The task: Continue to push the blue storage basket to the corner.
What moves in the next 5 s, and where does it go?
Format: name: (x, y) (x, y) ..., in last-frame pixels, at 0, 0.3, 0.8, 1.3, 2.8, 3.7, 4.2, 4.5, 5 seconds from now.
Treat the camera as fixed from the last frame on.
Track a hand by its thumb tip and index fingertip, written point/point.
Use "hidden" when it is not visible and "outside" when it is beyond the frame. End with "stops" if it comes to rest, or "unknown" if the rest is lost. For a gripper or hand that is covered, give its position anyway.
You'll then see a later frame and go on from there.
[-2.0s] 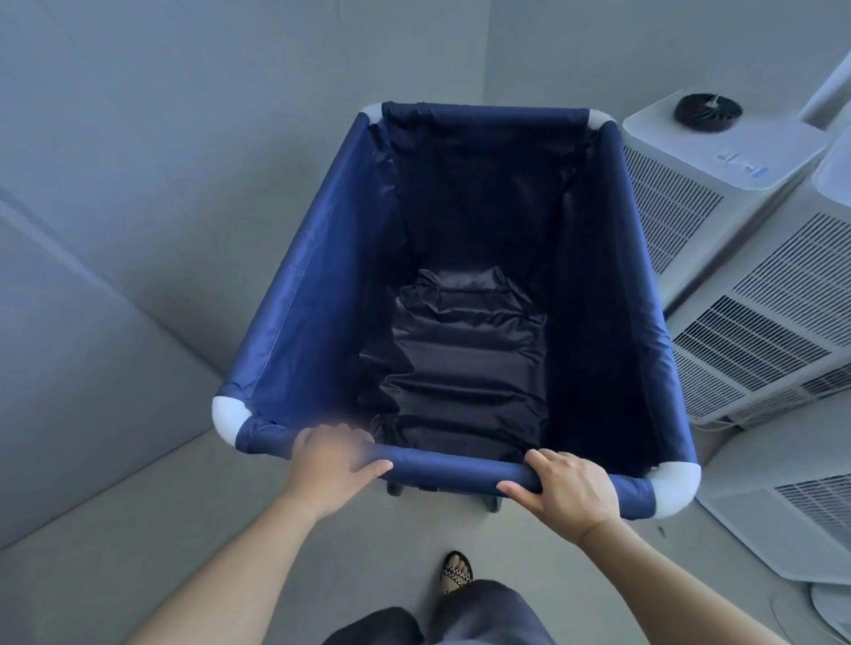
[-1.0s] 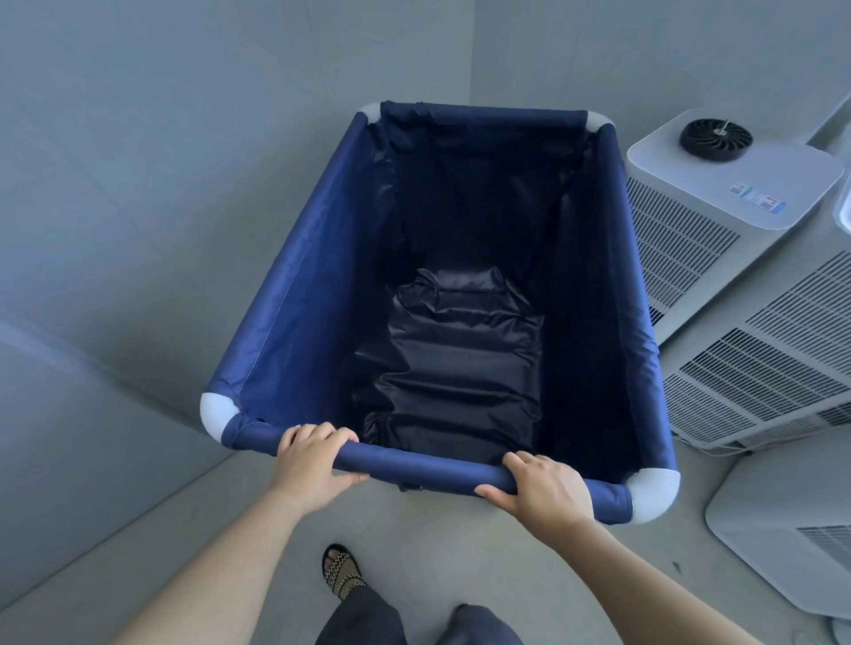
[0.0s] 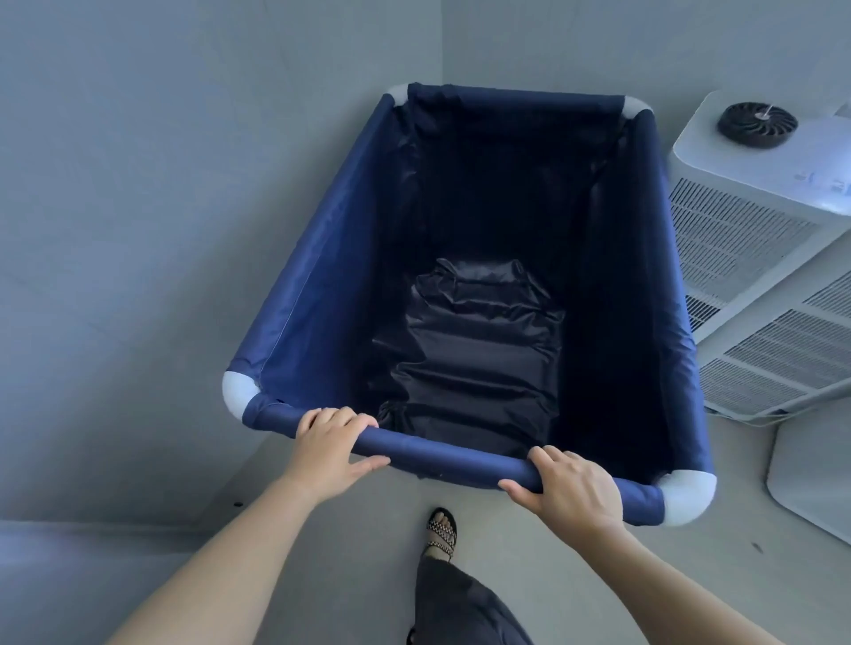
blue fabric storage basket on wheels: (481, 289) (465, 260) (445, 246) (410, 239) (347, 305) (352, 299) (368, 252) (370, 234) (386, 211)
left hand: (387, 453)/(374, 425) (363, 400)/(352, 383) (343, 374)/(335, 355) (299, 358)/(305, 339) (225, 430)/(237, 407) (230, 428)/(240, 405) (260, 369)/(270, 352) (266, 343)/(275, 328) (281, 310)/(290, 297)
right hand: (503, 479)/(536, 473) (463, 434)/(497, 436) (431, 408)/(467, 412) (372, 395)/(402, 394) (307, 484)/(325, 468) (317, 485)/(344, 479) (341, 420)/(366, 417) (341, 392)/(366, 390) (350, 355)/(372, 356)

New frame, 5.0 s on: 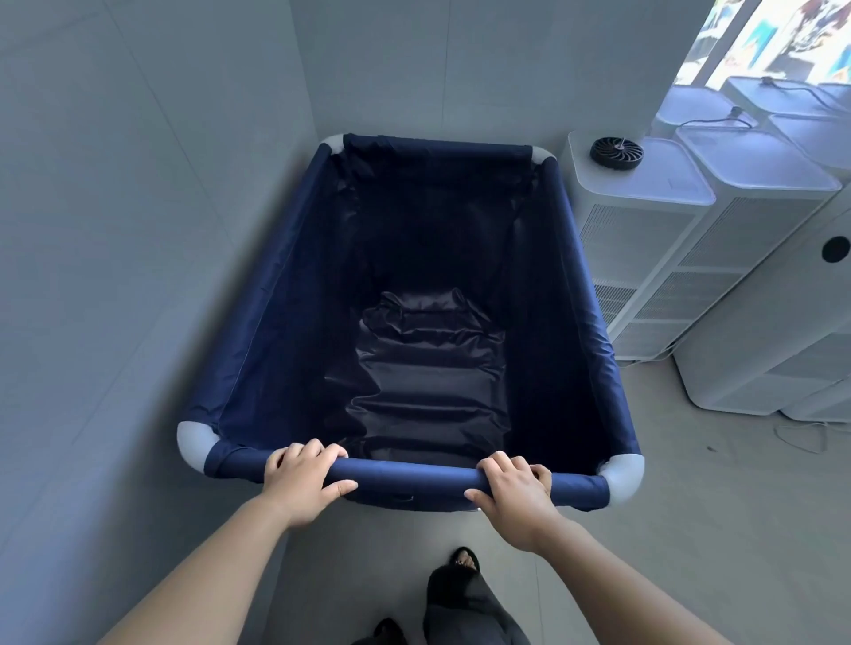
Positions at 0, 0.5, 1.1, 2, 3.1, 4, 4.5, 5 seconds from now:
blue fabric storage basket on wheels: (423, 317) (430, 282) (434, 278) (428, 266) (408, 268) stops
left hand: (354, 473)/(345, 452) (369, 424)/(359, 408) (382, 419)/(371, 406) (357, 404)/(347, 386) (357, 403)/(359, 391) (364, 401)/(365, 388) (364, 402)/(365, 390) (370, 405)/(371, 392)
right hand: (467, 484)/(478, 471) (473, 432)/(483, 422) (484, 425)/(491, 414) (458, 412)/(472, 406) (460, 410)/(471, 403) (466, 410)/(476, 402) (467, 411)/(477, 404) (474, 413)/(484, 405)

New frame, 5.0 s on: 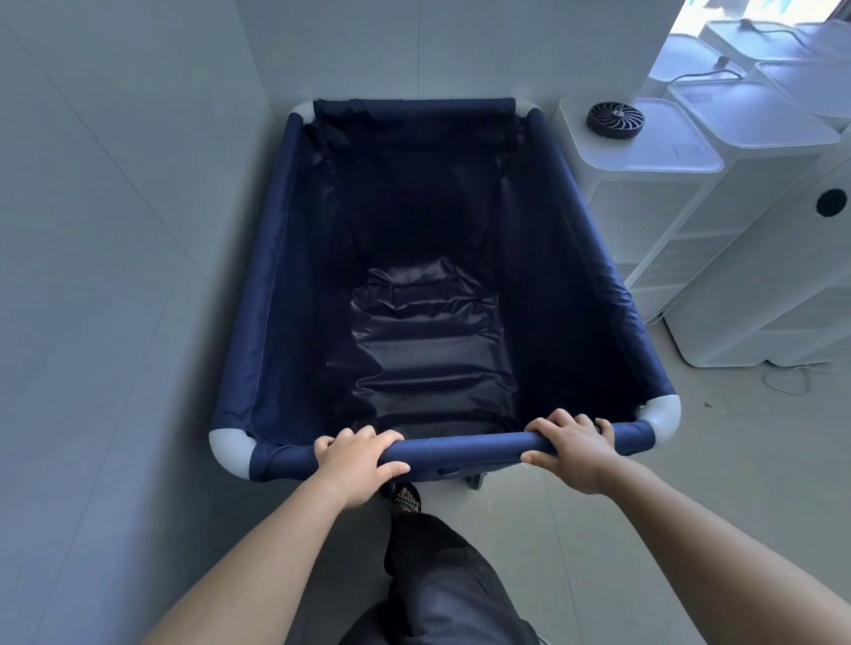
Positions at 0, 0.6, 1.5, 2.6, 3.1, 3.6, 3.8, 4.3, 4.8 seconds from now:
blue fabric storage basket on wheels: (428, 285) (426, 285) (415, 287) (417, 286) (432, 284) (454, 290) (461, 293) stops
left hand: (405, 455)/(400, 436) (397, 452)/(394, 432) (396, 453)/(392, 434) (394, 452)/(390, 432) (393, 454)/(384, 435) (433, 456)/(424, 428) (432, 458)/(421, 434) (435, 447)/(419, 443) (434, 444)/(420, 439)

